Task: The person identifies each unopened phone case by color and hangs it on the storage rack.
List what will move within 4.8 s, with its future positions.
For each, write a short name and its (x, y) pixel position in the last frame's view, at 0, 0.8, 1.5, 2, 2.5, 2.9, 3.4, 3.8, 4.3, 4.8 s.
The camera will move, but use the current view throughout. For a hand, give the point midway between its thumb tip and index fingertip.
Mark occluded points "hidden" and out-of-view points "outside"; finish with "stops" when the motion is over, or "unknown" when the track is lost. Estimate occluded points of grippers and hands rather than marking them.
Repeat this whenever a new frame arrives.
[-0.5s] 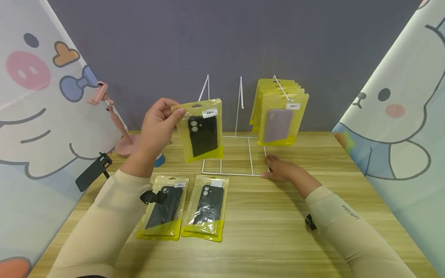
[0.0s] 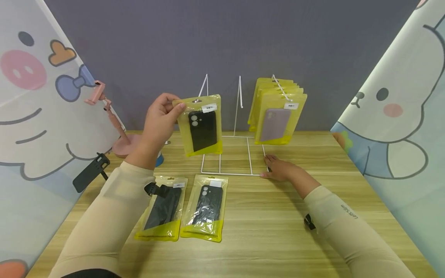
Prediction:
black phone case in yellow pouch: (201, 127) (203, 111) (209, 102) (205, 101) stops
black phone case in yellow pouch: (207, 207) (207, 207) (207, 207) (207, 207) (207, 207) (207, 207) (208, 207) (212, 188) (209, 161) (200, 139)
left hand: (180, 102) (187, 86) (191, 81) (183, 100) (202, 159) (199, 182) (198, 179) (205, 160) (193, 141) (179, 114)

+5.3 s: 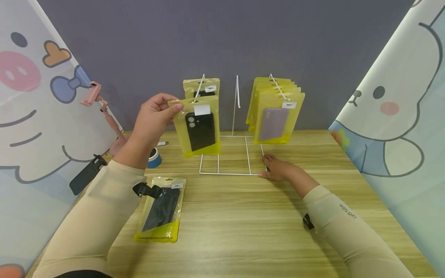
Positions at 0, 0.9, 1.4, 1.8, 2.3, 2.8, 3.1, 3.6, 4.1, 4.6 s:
black phone case in yellow pouch: (199, 127) (203, 116) (203, 111) stops
black phone case in yellow pouch: (162, 208) (162, 208) (162, 208) (162, 208) (162, 208) (162, 208) (162, 208) (163, 211) (172, 205) (192, 174)
left hand: (178, 103) (187, 90) (188, 86) (184, 86) (170, 113) (175, 165) (167, 180) (158, 184) (169, 175) (174, 153)

